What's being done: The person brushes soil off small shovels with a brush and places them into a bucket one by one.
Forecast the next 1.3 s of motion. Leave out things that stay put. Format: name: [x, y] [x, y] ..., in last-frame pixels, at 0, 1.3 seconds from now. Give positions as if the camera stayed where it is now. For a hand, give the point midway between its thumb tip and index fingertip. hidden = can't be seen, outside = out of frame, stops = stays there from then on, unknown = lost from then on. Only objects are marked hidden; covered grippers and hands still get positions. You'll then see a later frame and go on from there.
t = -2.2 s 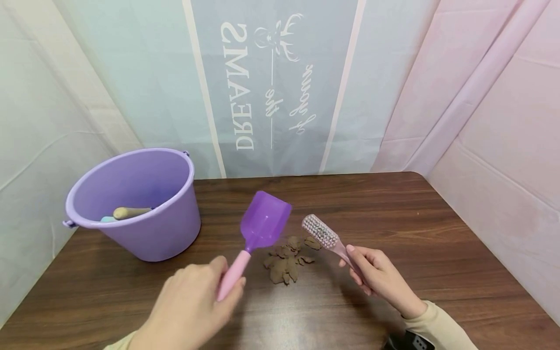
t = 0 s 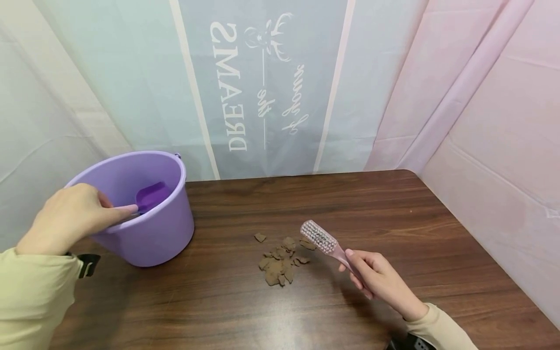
pink scrub brush: [333, 249] [346, 245]

